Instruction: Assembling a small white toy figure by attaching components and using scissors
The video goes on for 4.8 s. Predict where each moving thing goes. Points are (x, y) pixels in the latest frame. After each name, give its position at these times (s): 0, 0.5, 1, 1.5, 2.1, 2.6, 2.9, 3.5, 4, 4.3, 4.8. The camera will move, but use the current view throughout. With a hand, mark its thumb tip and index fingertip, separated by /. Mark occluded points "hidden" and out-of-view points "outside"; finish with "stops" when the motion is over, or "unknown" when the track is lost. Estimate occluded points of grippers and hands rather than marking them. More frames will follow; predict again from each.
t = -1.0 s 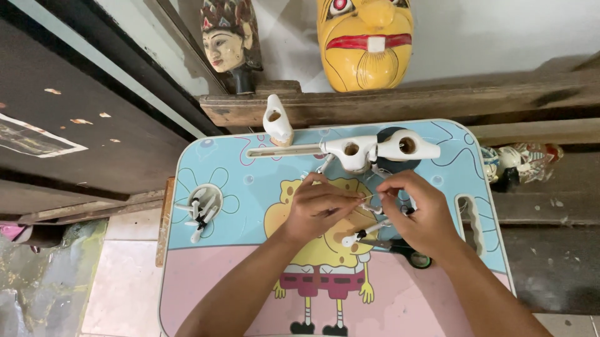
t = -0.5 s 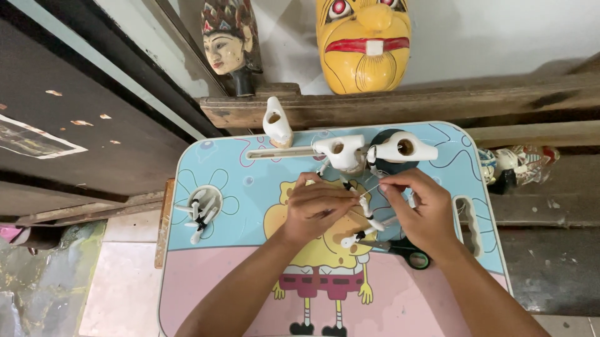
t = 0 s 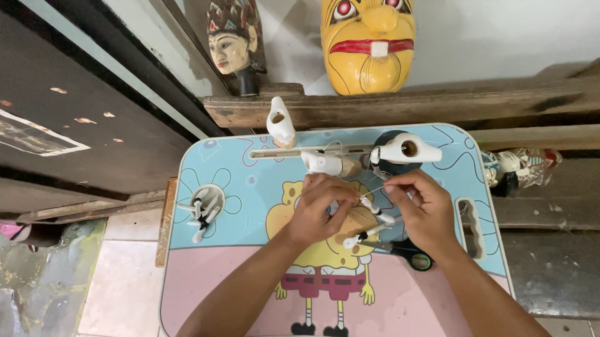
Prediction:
white puppet torso: (326, 164) (326, 164) (326, 164) (326, 164) (326, 164) (326, 164) (326, 164) (326, 164) (329, 175) (329, 173) (342, 173)
white jointed puppet arm with black bands: (374, 209) (374, 204) (372, 211) (371, 215) (363, 195) (368, 203) (360, 209) (361, 207) (361, 201) (362, 201) (364, 191)
left hand: (353, 195)/(358, 199) (342, 190)/(345, 197) (344, 190)/(333, 202) (352, 199)/(340, 203) (337, 201)/(336, 196) (313, 188)/(312, 181) (341, 204)/(347, 207) (334, 209)/(340, 208) (309, 194)/(316, 178) (313, 192)/(314, 165) (325, 183)/(331, 174)
right hand: (388, 188)/(385, 185) (387, 192)/(384, 190) (390, 191)/(387, 189) (387, 198)/(382, 195) (369, 201)/(369, 191) (371, 207)/(372, 198) (376, 203)/(373, 203) (369, 214)/(366, 206) (371, 207)/(365, 198) (371, 205)/(364, 197) (375, 199)/(368, 186)

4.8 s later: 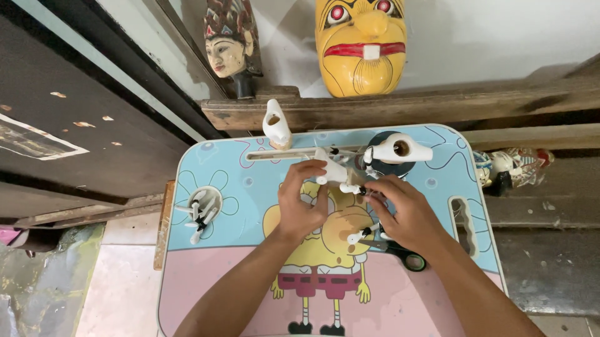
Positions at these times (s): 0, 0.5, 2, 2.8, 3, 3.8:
white puppet torso: (334, 170) (341, 182) (346, 184) (351, 182) (354, 180) (362, 182)
white jointed puppet arm with black bands: (359, 190) (363, 184) (360, 191) (364, 191) (371, 191) (375, 191)
left hand: (320, 183)/(326, 173) (345, 188)/(332, 178) (344, 191)/(345, 183) stops
right hand: (370, 198)/(363, 186) (373, 191)/(369, 176) (368, 191)/(358, 181) (370, 196)/(365, 184) (385, 198)/(382, 181) (426, 279)/(393, 273)

